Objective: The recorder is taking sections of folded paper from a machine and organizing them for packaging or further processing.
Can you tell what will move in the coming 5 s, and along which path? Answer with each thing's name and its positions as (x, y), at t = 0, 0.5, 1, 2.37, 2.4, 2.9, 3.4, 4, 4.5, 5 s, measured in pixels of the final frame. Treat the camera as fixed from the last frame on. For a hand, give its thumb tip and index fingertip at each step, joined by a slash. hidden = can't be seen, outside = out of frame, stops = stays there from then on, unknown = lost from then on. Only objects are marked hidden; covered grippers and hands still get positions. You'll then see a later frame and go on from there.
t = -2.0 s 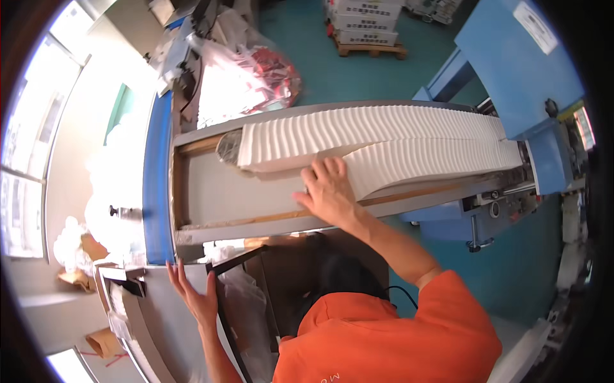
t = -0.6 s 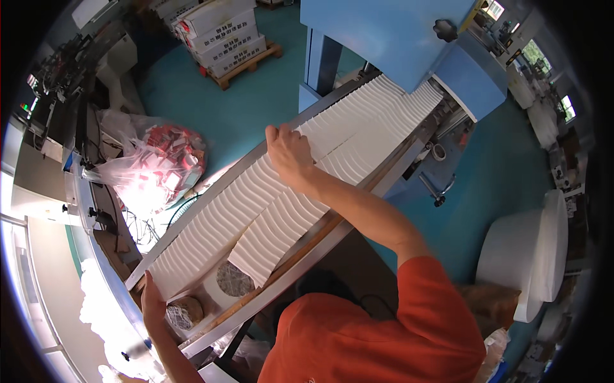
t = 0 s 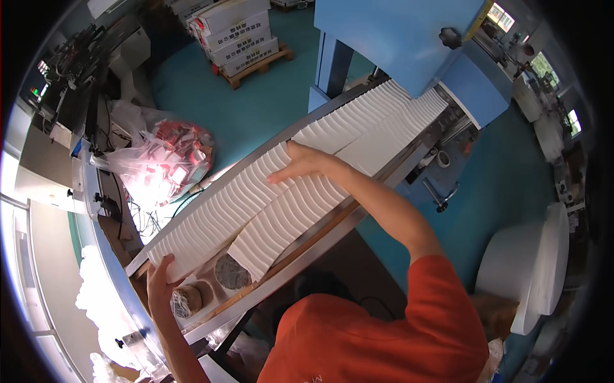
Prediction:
long row of folded white napkins: (223, 213) (155, 289) outside outside outside outside outside outside outside outside
loose stack of white napkins: hidden hidden hidden hidden hidden hidden (191, 374) outside stops
left hand: (169, 257)/(168, 249) (143, 366)/(136, 355) outside outside outside outside outside outside/(189, 382) outside outside
right hand: (272, 180)/(282, 148) (176, 264)/(175, 207) outside/(200, 369) (189, 365)/(193, 361) (189, 365)/(192, 359) (190, 366)/(193, 363) (188, 376)/(196, 374) (146, 382)/(144, 377) outside (194, 382)/(201, 379)

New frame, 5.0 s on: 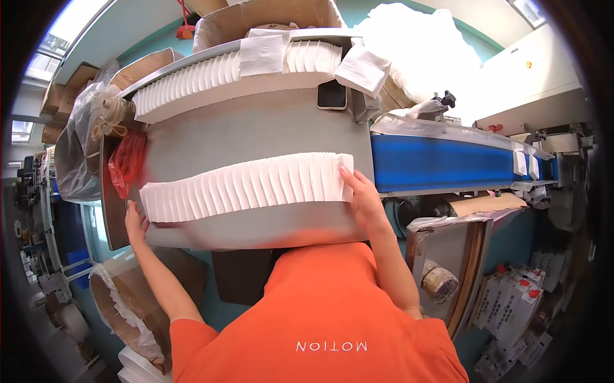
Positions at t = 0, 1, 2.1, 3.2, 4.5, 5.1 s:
long row of folded white napkins: (248, 186) (263, 182) (277, 179) (278, 181) (283, 181) (291, 183)
small stack of white napkins: hidden hidden hidden hidden (399, 173) (412, 161)
left hand: (127, 196)/(136, 198) (166, 178)/(164, 175) (193, 168)/(179, 161) (186, 176)/(187, 177) (217, 177)/(199, 166) (240, 179)/(214, 158)
right hand: (344, 168)/(335, 169) (346, 172)/(351, 169) (360, 177)/(350, 177) (345, 185)/(338, 184) (370, 180)/(365, 178) (377, 174)/(370, 176)

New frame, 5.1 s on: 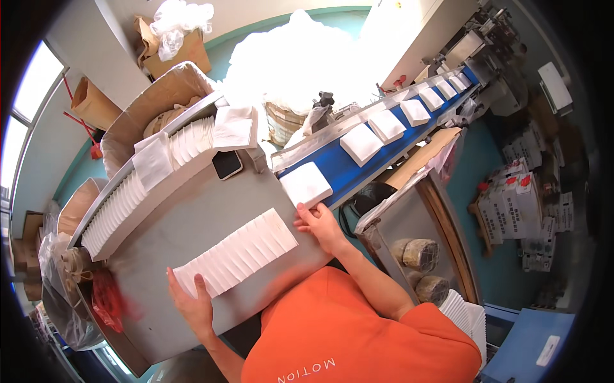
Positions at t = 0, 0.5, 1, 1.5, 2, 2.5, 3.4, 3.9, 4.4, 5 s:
long row of folded white napkins: (236, 256) (238, 254) (239, 252) (240, 250) (238, 245) (240, 246) (227, 245) (232, 241) (246, 237) (247, 238)
small stack of white napkins: (306, 185) (340, 158) (340, 158) (340, 158) (340, 158) (340, 158) hidden hidden hidden hidden
small stack of white napkins: hidden (293, 207) (410, 106) (410, 106) (410, 106) (410, 106) (410, 106) hidden hidden hidden
small stack of white napkins: hidden hidden (284, 233) (384, 121) (384, 121) (384, 121) (384, 121) (384, 121) hidden hidden
small stack of white napkins: hidden hidden hidden hidden (249, 231) (366, 132) stops
small stack of white napkins: hidden hidden hidden hidden hidden hidden (241, 248) (242, 241) (361, 146) (361, 146)
right hand: (299, 205)/(298, 208) (305, 212)/(300, 214) (300, 222)/(294, 225) (284, 222)/(282, 224) (278, 217)/(279, 223) (265, 224)/(275, 216) (280, 260)/(281, 224) (265, 228)/(274, 206) (278, 214)/(275, 219) (297, 217)/(289, 219)

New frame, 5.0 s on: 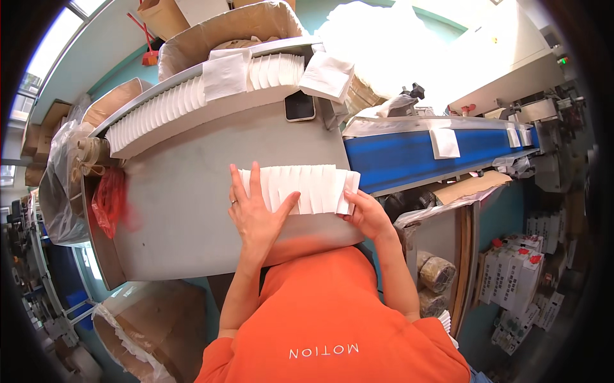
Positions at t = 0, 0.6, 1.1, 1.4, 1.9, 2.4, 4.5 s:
long row of folded white napkins: (291, 189) (293, 190) (291, 188) (275, 184) (250, 186) (242, 187) (219, 196)
small stack of white napkins: (348, 191) (382, 156) (382, 156) (382, 156) (382, 156) (382, 156) hidden
small stack of white napkins: hidden hidden hidden (325, 193) (351, 168) (414, 149) hidden
left hand: (295, 196)/(254, 165) (305, 206)/(263, 172) (308, 203)/(267, 168) (307, 194)/(271, 157) (272, 195)/(236, 162) (260, 193)/(225, 163) (242, 197)/(198, 177)
right hand: (348, 188)/(336, 187) (324, 181)/(323, 177) (314, 183)/(322, 177) (326, 188)/(320, 184) (366, 170)/(361, 168) (297, 160)/(302, 150) (261, 164)/(266, 162)

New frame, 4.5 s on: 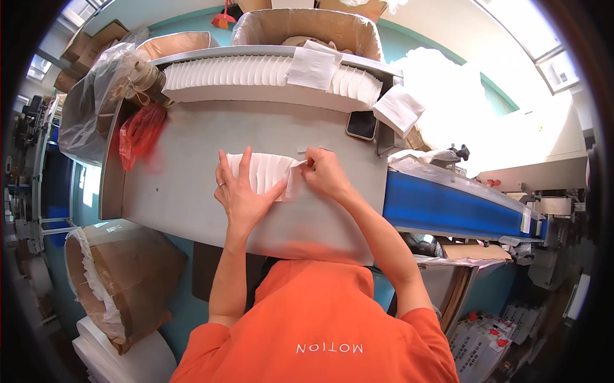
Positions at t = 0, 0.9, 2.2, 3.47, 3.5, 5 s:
long row of folded white napkins: (261, 174) (263, 186) (336, 204) (339, 198) (340, 198) (348, 202)
thin bunch of white napkins: (296, 169) (301, 137) (316, 65) stops
small stack of white napkins: hidden hidden hidden (364, 215) (365, 216) (515, 221)
left hand: (281, 185)/(248, 149) (281, 197)/(250, 163) (331, 207)/(297, 174) (348, 215)/(317, 174) (348, 215)/(318, 174) (354, 222)/(337, 184)
right hand: (308, 162)/(314, 161) (329, 142)/(325, 141) (369, 206)/(361, 206) (369, 210)/(362, 207) (371, 212)/(366, 209) (367, 215)/(361, 213)

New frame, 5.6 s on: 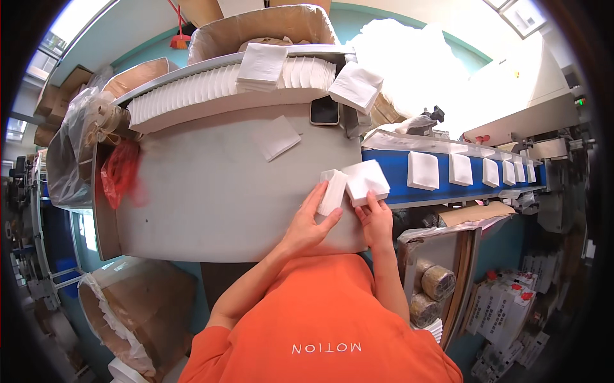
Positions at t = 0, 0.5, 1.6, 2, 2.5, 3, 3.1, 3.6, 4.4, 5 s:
tape-wrapped round weight: (436, 282) (436, 282) (436, 282) (436, 282) (446, 271) (441, 345) (439, 349) stops
single folded white napkin: (277, 138) (279, 128) outside hidden hidden hidden hidden hidden hidden hidden
small stack of white napkins: (366, 182) (427, 170) hidden hidden hidden hidden hidden hidden hidden hidden
left hand: (338, 212)/(327, 185) (281, 140)/(280, 126) outside (430, 294)/(442, 290) (464, 274)/(459, 258) (452, 338)/(449, 328) (450, 340)/(455, 334) (420, 324)/(436, 320) (412, 326)/(422, 331) (400, 356)/(413, 358)
right hand: (369, 191)/(359, 192) (380, 195)/(376, 193) outside/(336, 377) (201, 373)/(191, 369) (402, 370)/(413, 370) (440, 353)/(444, 353) (433, 364)/(440, 365) (410, 341)/(427, 345) (410, 338)/(420, 342) (401, 366)/(408, 370)

